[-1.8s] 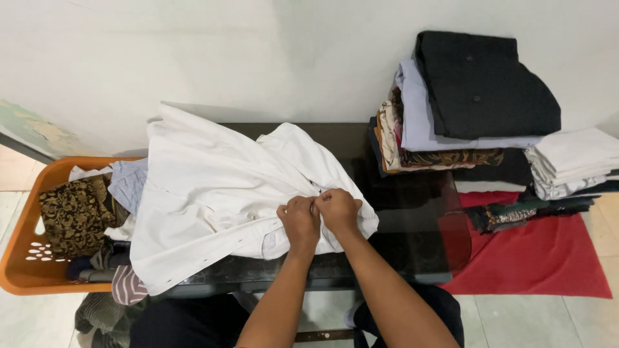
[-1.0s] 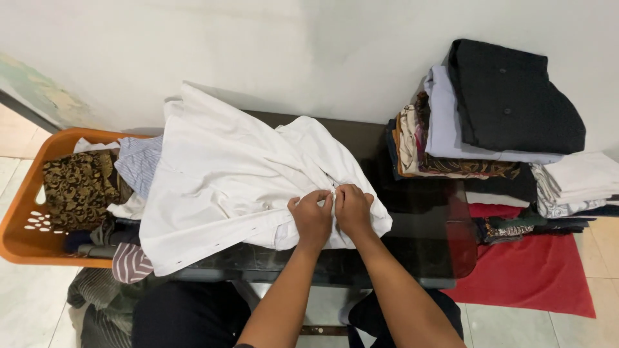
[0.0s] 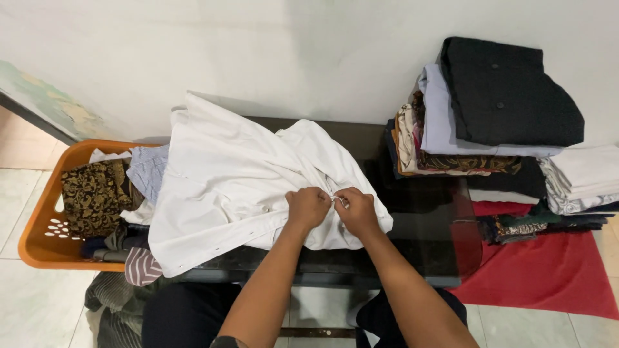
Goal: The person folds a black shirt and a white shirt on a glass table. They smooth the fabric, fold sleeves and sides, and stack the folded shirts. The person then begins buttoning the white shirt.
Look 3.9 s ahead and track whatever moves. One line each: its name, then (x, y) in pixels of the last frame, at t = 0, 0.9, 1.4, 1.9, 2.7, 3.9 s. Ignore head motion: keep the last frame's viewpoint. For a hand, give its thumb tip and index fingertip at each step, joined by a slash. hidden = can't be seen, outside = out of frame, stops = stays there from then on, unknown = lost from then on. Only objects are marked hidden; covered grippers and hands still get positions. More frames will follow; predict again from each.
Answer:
left hand: (326, 199)/(327, 202) (284, 216)/(282, 208) (259, 211)/(258, 210) (266, 211)/(266, 207) (294, 193)/(295, 189) (306, 190)/(307, 184)
right hand: (337, 199)/(335, 197) (352, 198)/(349, 197) (344, 187)/(349, 176) (318, 184)/(320, 179) (320, 180)/(323, 178) (313, 186)/(312, 187)

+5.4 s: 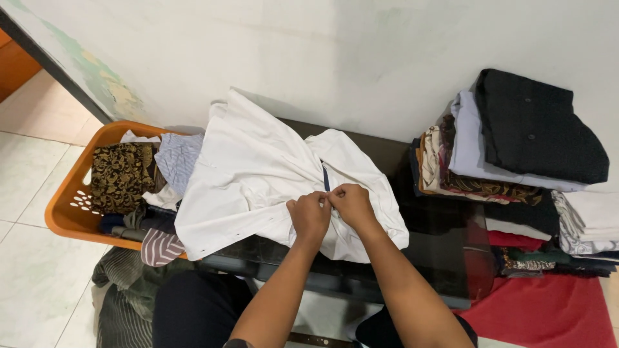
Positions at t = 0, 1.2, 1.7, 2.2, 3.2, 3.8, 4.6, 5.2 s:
left hand: (326, 198)/(325, 196) (319, 199)/(321, 202) (321, 200)/(320, 204) (327, 199)/(325, 202) (302, 207)/(298, 194) (299, 191)/(299, 186) (303, 186)/(304, 183) (305, 189)/(304, 186)
right hand: (329, 195)/(330, 196) (330, 201)/(331, 200) (328, 201)/(329, 196) (332, 196)/(334, 200) (338, 182)/(337, 181) (325, 175)/(325, 172) (309, 187)/(308, 181) (309, 189)/(306, 184)

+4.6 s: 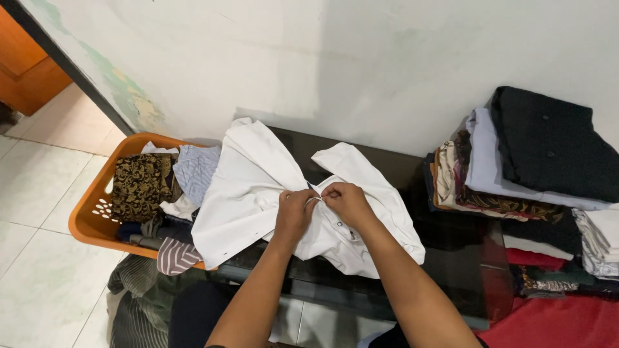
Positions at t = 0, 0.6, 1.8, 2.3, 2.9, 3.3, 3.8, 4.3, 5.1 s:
left hand: (317, 200)/(318, 197) (319, 203)/(317, 200) (317, 204)/(319, 203) (317, 205)/(319, 204) (320, 204)/(320, 205) (323, 203)/(323, 205) (319, 205)/(321, 207) (317, 217)/(314, 212) (283, 208)/(279, 205)
right hand: (323, 201)/(322, 195) (323, 203)/(320, 198) (323, 202)/(321, 197) (322, 211)/(319, 200) (325, 207)/(321, 199) (326, 205)/(323, 198) (326, 203)/(325, 199) (331, 209)/(329, 208) (322, 179)/(323, 181)

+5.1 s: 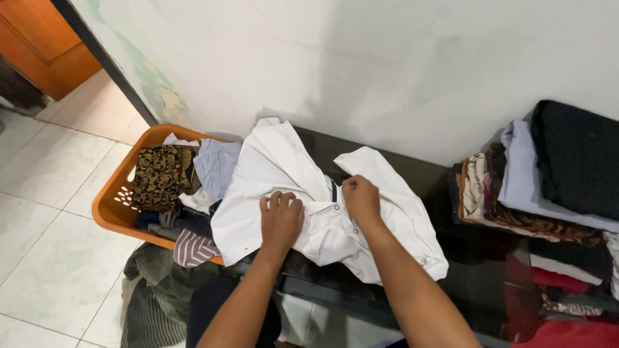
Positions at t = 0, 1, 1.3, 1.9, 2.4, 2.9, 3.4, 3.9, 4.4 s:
left hand: (303, 210)/(300, 206) (292, 198)/(291, 196) (300, 190)/(300, 188) (309, 183)/(309, 181) (311, 190)/(310, 187) (308, 186)/(308, 184) (307, 188)/(301, 188) (310, 190)/(310, 189) (309, 191)/(309, 193)
right hand: (346, 184)/(346, 186) (330, 189)/(332, 185) (324, 184)/(326, 181) (318, 184)/(317, 181) (318, 181)/(316, 179) (314, 184)/(312, 183) (314, 184)/(312, 183) (315, 189)/(312, 186) (314, 197)/(313, 190)

